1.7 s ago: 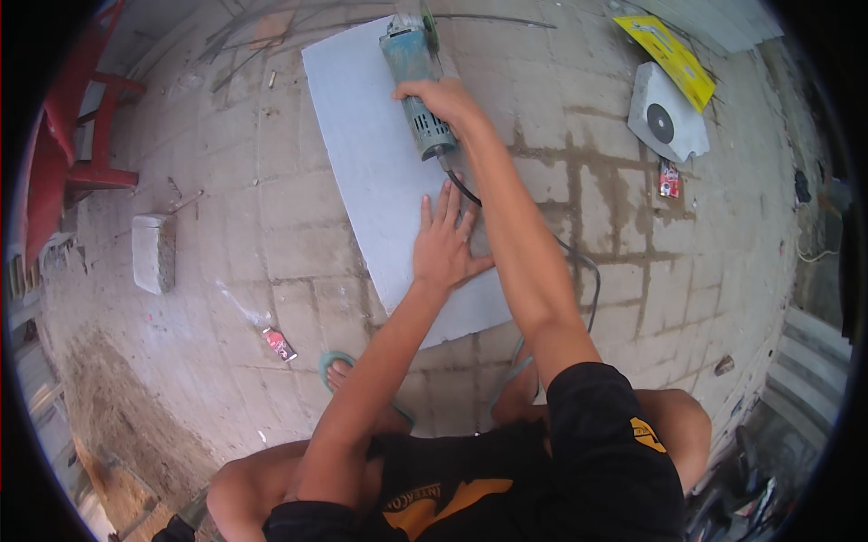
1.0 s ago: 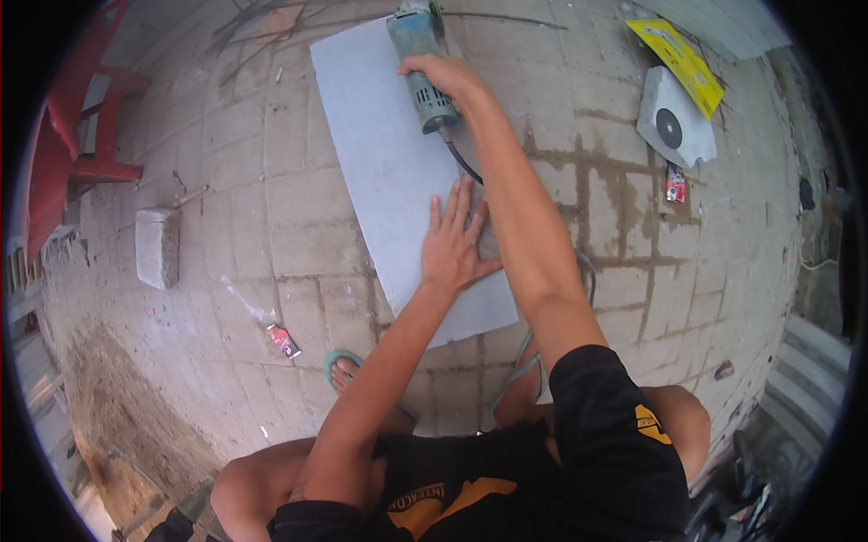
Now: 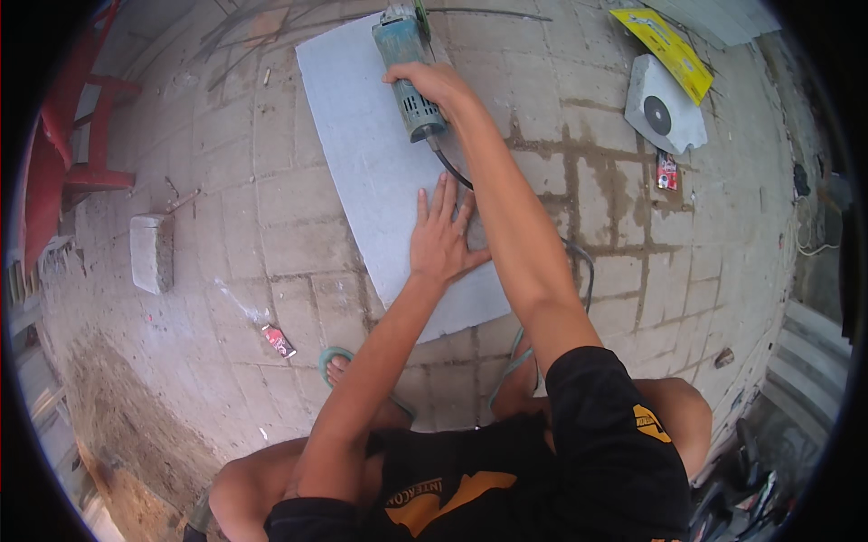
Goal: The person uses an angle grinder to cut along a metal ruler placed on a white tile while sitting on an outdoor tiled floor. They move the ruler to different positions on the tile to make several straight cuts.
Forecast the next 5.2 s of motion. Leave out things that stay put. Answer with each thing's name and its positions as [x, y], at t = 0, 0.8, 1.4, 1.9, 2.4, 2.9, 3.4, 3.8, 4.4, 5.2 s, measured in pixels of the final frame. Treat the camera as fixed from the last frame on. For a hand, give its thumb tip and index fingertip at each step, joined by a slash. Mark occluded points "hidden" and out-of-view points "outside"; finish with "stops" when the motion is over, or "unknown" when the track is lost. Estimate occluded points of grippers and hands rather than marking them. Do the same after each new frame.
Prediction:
teal angle grinder: [410, 72] [412, 85] [413, 86] [417, 98] [414, 94] [416, 96] [418, 103] [419, 103] [419, 107] [420, 112]
right hand: [387, 80]/[403, 89] [390, 95]/[406, 104] [391, 97]/[408, 107] [396, 110]/[412, 120] [394, 105]/[409, 115] [394, 107]/[410, 117] [396, 114]/[413, 122] [396, 114]/[411, 122] [396, 118]/[413, 126] [400, 123]/[416, 132]

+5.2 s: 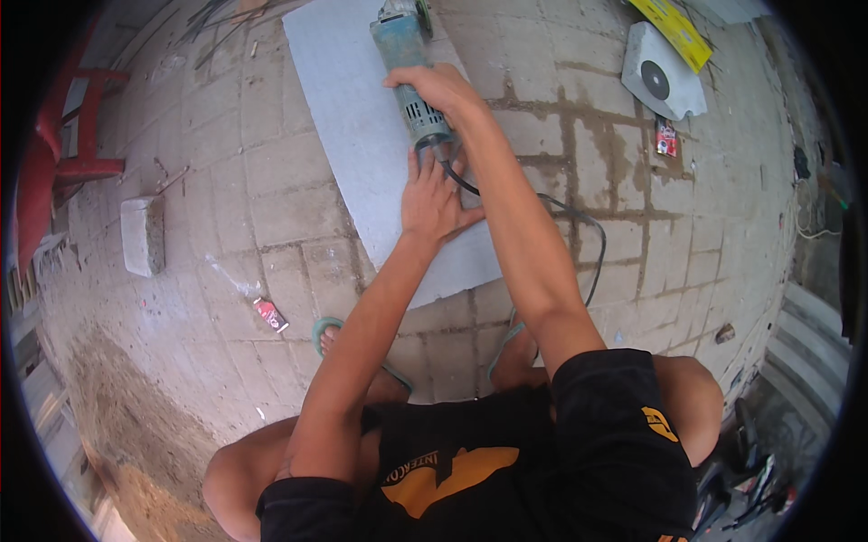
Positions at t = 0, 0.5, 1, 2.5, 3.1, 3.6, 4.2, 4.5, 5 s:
teal angle grinder: [410, 72] [410, 74] [410, 75] [411, 76] [412, 80] [411, 67] outside outside [663, 31]
right hand: [389, 83]/[406, 93] [388, 85]/[406, 94] [390, 87]/[409, 97] [390, 88]/[407, 97] [390, 87]/[407, 96] [393, 79]/[406, 84] outside/[555, 10] outside/[624, 6] [653, 25]/[636, 46]

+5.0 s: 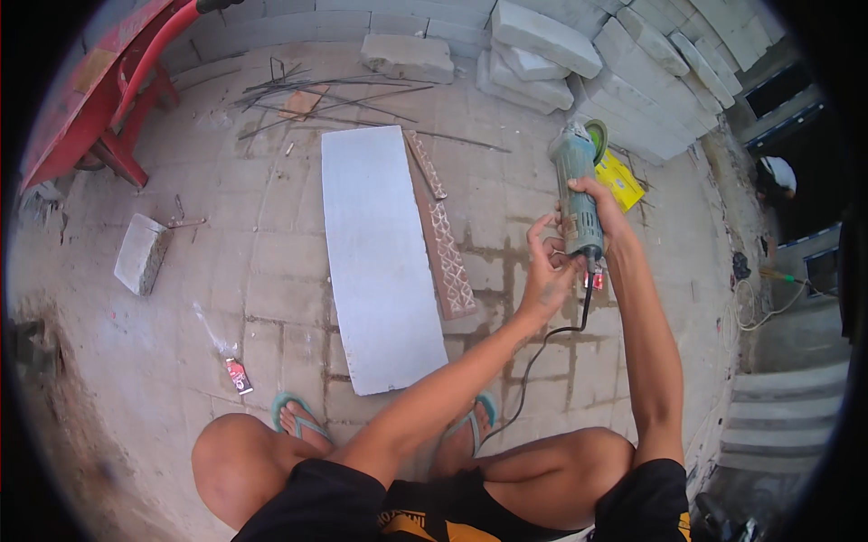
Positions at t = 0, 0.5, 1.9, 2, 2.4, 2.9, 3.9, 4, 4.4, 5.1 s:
teal angle grinder: [578, 187] [587, 242] [603, 280] [603, 282] [610, 289] [616, 294] [609, 304] [607, 304] [601, 303] [596, 298]
short narrow tile strip: [426, 165] [425, 171] [355, 254] stops
long tapered tile piece: [443, 247] [443, 247] [443, 247] [443, 247] [437, 238] [452, 245] [507, 256] stops
left hand: [584, 261]/[553, 216] [417, 170]/[431, 169] [363, 238]/[357, 234] [358, 244]/[353, 238] [464, 283]/[452, 248] [471, 273]/[437, 236] [249, 382]/[247, 365] [261, 403]/[260, 387] [286, 392]/[282, 382] [335, 223]/[343, 197]
right hand: [569, 184]/[559, 201] [581, 254]/[579, 258] [595, 291]/[593, 295] [595, 293]/[592, 296] [602, 300]/[599, 302] [605, 305]/[604, 306] [599, 317]/[602, 317] [596, 317]/[598, 318] [591, 316]/[594, 319] [578, 311]/[582, 318]

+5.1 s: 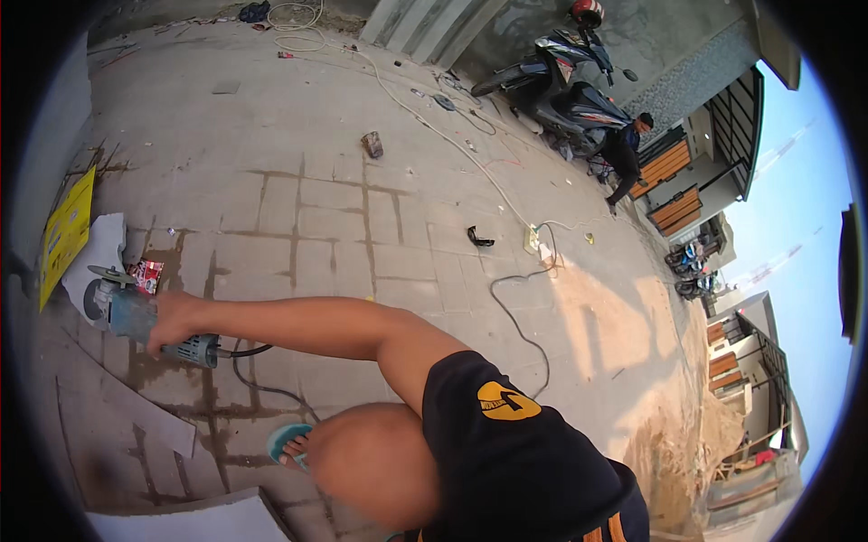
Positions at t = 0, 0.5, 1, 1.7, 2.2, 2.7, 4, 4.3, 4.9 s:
teal angle grinder: [147, 320] [180, 285] [156, 307] [136, 334] [142, 343] [131, 344] [95, 468] [122, 499] [146, 532]
long tapered tile piece: [136, 404] [133, 401] [112, 443] [134, 534] [133, 533] [127, 531] outside [128, 533] outside
left hand: outside [170, 380]/[136, 405] [139, 445]/[109, 454] outside outside outside [162, 489]/[117, 496] unknown
right hand: [159, 357]/[174, 330] [188, 312]/[195, 297] [169, 330]/[175, 313] [152, 356]/[156, 341] [158, 365]/[163, 348] [149, 368]/[156, 351] [102, 486]/[108, 478] [136, 517]/[139, 503] outside/[155, 531]

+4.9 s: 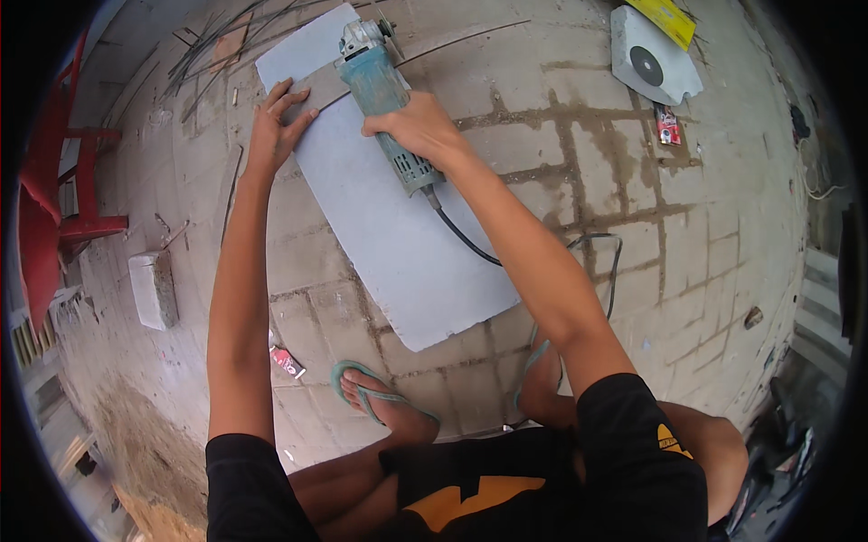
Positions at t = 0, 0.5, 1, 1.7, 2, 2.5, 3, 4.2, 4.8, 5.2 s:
teal angle grinder: [385, 106] [391, 105] [391, 108] [391, 105] [390, 95] [486, 31] [669, 138] [704, 227] stops
left hand: [312, 112]/[306, 91] [325, 106]/[318, 84] [327, 106]/[321, 84] [328, 108]/[320, 84] [326, 111]/[318, 81] [513, 144]/[469, 87] [574, 297]/[587, 240] [512, 229]/[503, 193] [507, 230]/[501, 200] [504, 238]/[498, 208]
right hand: [368, 132]/[386, 120] [373, 130]/[392, 122] [373, 129]/[391, 124] [372, 130]/[392, 126] [371, 116]/[390, 115] [445, 19]/[448, 35] [655, 147]/[667, 153] [683, 233]/[702, 249] [677, 239]/[698, 254] [681, 240]/[703, 256]

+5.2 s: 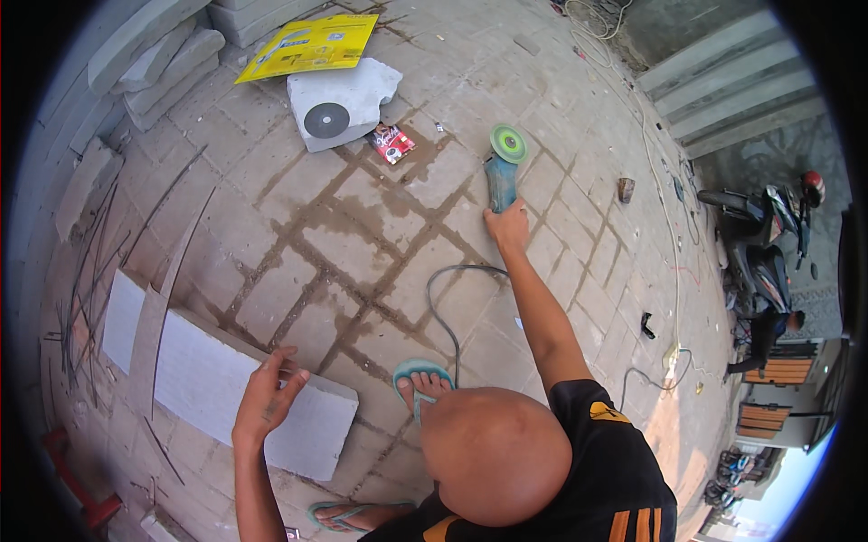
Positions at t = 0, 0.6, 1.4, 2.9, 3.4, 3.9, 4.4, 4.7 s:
teal angle grinder: [502, 180] [503, 185] [503, 185] [503, 185] [503, 185] [506, 173] [484, 170] [225, 233]
long tapered tile piece: [148, 331] [148, 331] [148, 331] [159, 323] [161, 327] [161, 319] [153, 333] [153, 333]
broken white block: [342, 102] [341, 101] [258, 164] [195, 238] stops
dark grey cutting disc: [327, 121] [326, 120] [269, 198] [210, 271] stops
left hand: [306, 374]/[293, 351] [310, 122]/[296, 141] [273, 204]/[257, 222] [176, 328]/[159, 307] [177, 330]/[160, 309] [177, 322]/[159, 301] [259, 333]/[236, 301] [330, 288]/[232, 249]
right hand: [488, 210]/[522, 201] [372, 98]/[388, 113] [300, 159]/[312, 158] [242, 218]/[246, 210] [262, 198]/[277, 184] [484, 192]/[528, 183] [474, 181]/[469, 181] [226, 219]/[247, 223]

